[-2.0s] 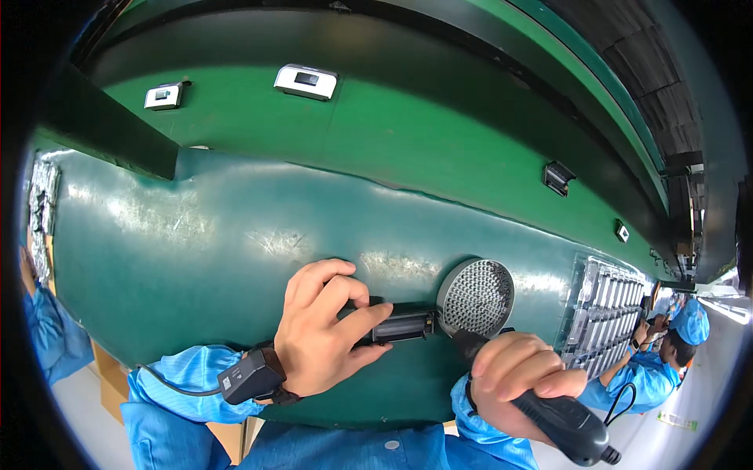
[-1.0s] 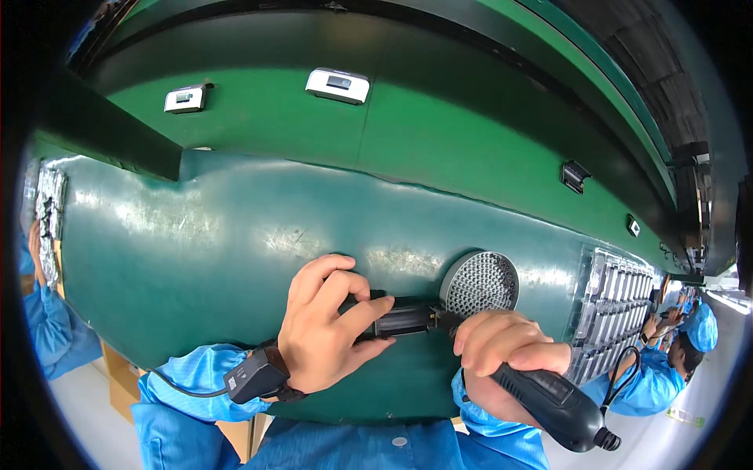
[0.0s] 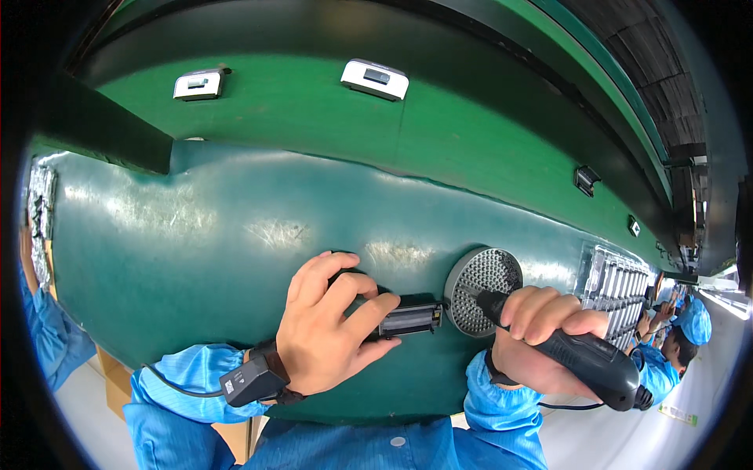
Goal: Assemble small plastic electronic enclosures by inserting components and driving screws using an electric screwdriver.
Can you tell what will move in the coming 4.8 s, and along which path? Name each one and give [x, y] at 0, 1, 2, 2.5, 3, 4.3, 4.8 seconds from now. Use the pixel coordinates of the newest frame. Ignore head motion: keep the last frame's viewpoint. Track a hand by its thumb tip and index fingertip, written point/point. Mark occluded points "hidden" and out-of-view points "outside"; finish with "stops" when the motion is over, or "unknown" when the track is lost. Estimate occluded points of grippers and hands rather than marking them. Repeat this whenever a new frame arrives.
black electric screwdriver: [571, 350] [515, 393] [585, 349] [583, 339] [576, 387] [567, 412] [538, 426]
black and white plastic enclosure: [402, 317] [406, 317] [336, 180] [504, 137] stops
black and white plastic enclosure: [375, 80] [375, 80] [375, 80] [439, 85] [358, 326] [392, 351] [393, 350]
left hand: [381, 341]/[391, 303] [385, 339]/[402, 303] [331, 198]/[326, 146] [420, 99]/[417, 71] [342, 352]/[381, 333] [366, 377]/[399, 352] [368, 377]/[400, 353]
right hand: [610, 398]/[580, 324] [580, 408]/[503, 373] [621, 391]/[601, 324] [607, 384]/[586, 316] [604, 416]/[572, 360] [600, 449]/[587, 400] [583, 454]/[528, 414]

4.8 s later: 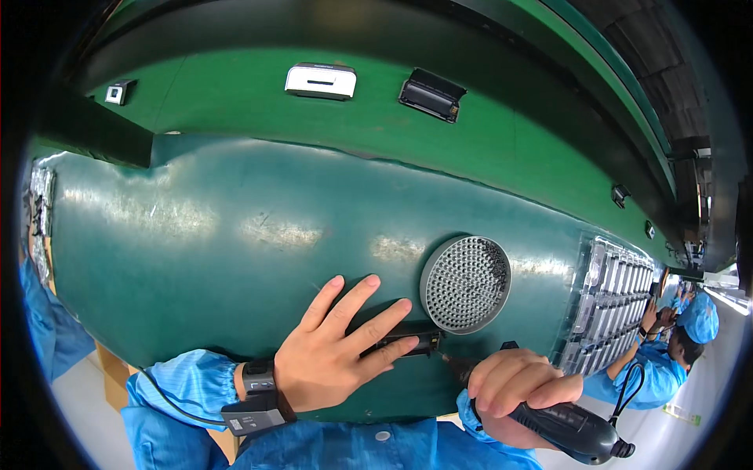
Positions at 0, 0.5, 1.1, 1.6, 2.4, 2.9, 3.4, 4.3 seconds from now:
black electric screwdriver: [547, 414] [541, 416] [558, 414] [572, 370] [540, 421] [532, 414] [536, 413] [550, 413]
right hand: [592, 442]/[537, 400] [586, 445]/[533, 401] [587, 438]/[562, 401] [613, 417]/[589, 351] [580, 464]/[549, 416] [569, 451]/[530, 406] [577, 455]/[537, 405] [571, 439]/[546, 402]

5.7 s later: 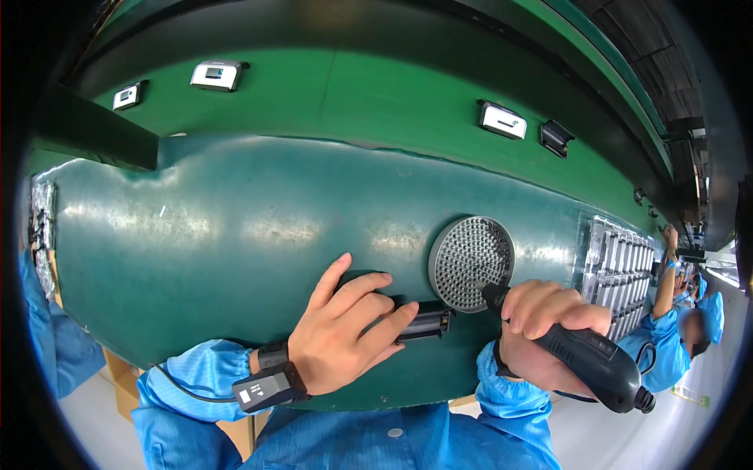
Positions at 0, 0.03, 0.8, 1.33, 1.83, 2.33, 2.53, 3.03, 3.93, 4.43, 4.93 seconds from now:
black electric screwdriver: [571, 344] [570, 345] [517, 400] [508, 394] [496, 422] [565, 366] [561, 367] [588, 347] [589, 326] [586, 329] [584, 345]
black and white plastic enclosure: [415, 322] [415, 322] [418, 325] [419, 323] [419, 318] [418, 324] [412, 321] [414, 323] [418, 323] [421, 334] [425, 334]
left hand: [390, 349]/[411, 311] [389, 349]/[411, 310] [394, 349]/[416, 313] [397, 349]/[415, 313] [396, 346]/[416, 310] [404, 359]/[417, 326] [398, 347]/[409, 339] [386, 326]/[404, 315] [424, 310]/[443, 294] [432, 330]/[459, 306] [432, 332]/[470, 299]
right hand: [606, 400]/[576, 321] [605, 400]/[574, 320] [575, 424]/[507, 384] [506, 410]/[500, 372] [449, 411]/[457, 383] [626, 370]/[575, 355] [615, 365]/[558, 355] [634, 364]/[579, 324] [623, 344]/[601, 308] [630, 349]/[602, 311] [632, 365]/[601, 323]

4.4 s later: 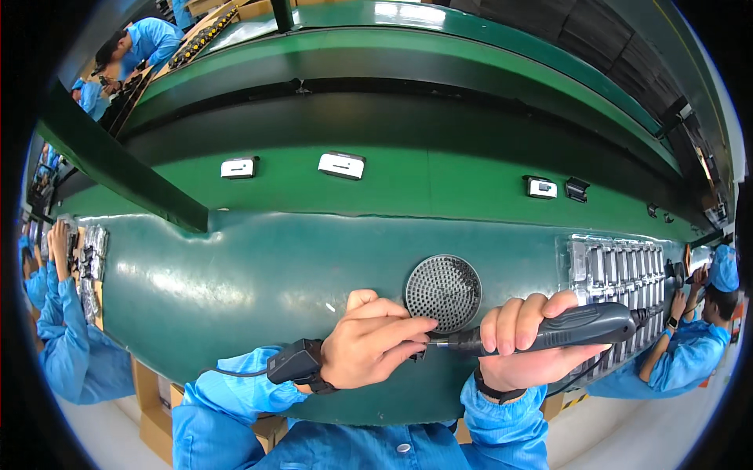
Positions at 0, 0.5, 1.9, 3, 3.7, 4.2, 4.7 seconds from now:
black electric screwdriver: [551, 330] [545, 342] [387, 397] [405, 416] [550, 275] [543, 277] [532, 271]
black and white plastic enclosure: [406, 349] [397, 348] [366, 340] [363, 342] [379, 337] [313, 245] [234, 160]
left hand: [418, 349]/[432, 323] [419, 351]/[440, 317] [386, 367]/[397, 333] [380, 367]/[393, 336] [370, 363]/[388, 322] [313, 276]/[312, 236] [309, 161]/[297, 146]
right hand: [612, 344]/[555, 308] [610, 356]/[549, 316] [380, 418]/[391, 392] [375, 406]/[383, 391] [608, 288]/[566, 248] [599, 285]/[554, 250] [588, 273]/[543, 250]

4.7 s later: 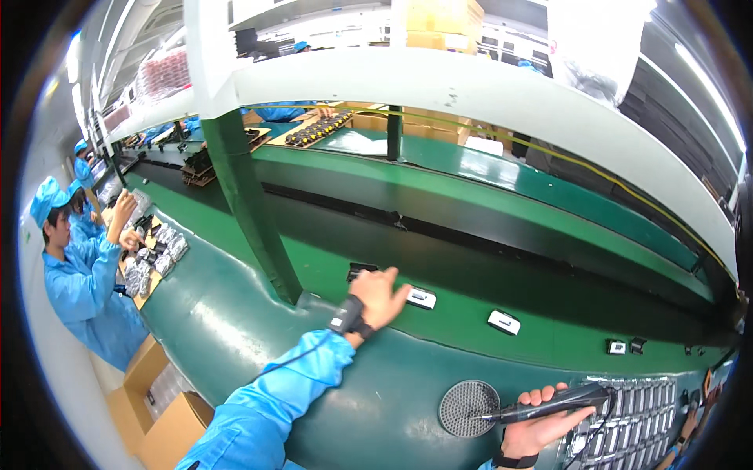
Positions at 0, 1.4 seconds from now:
black electric screwdriver: [551, 404] [530, 420]
black and white plastic enclosure: [420, 298] [396, 423]
left hand: [401, 288]/[394, 273] [391, 447]/[405, 441]
right hand: [596, 406]/[563, 388] [550, 409]/[543, 401]

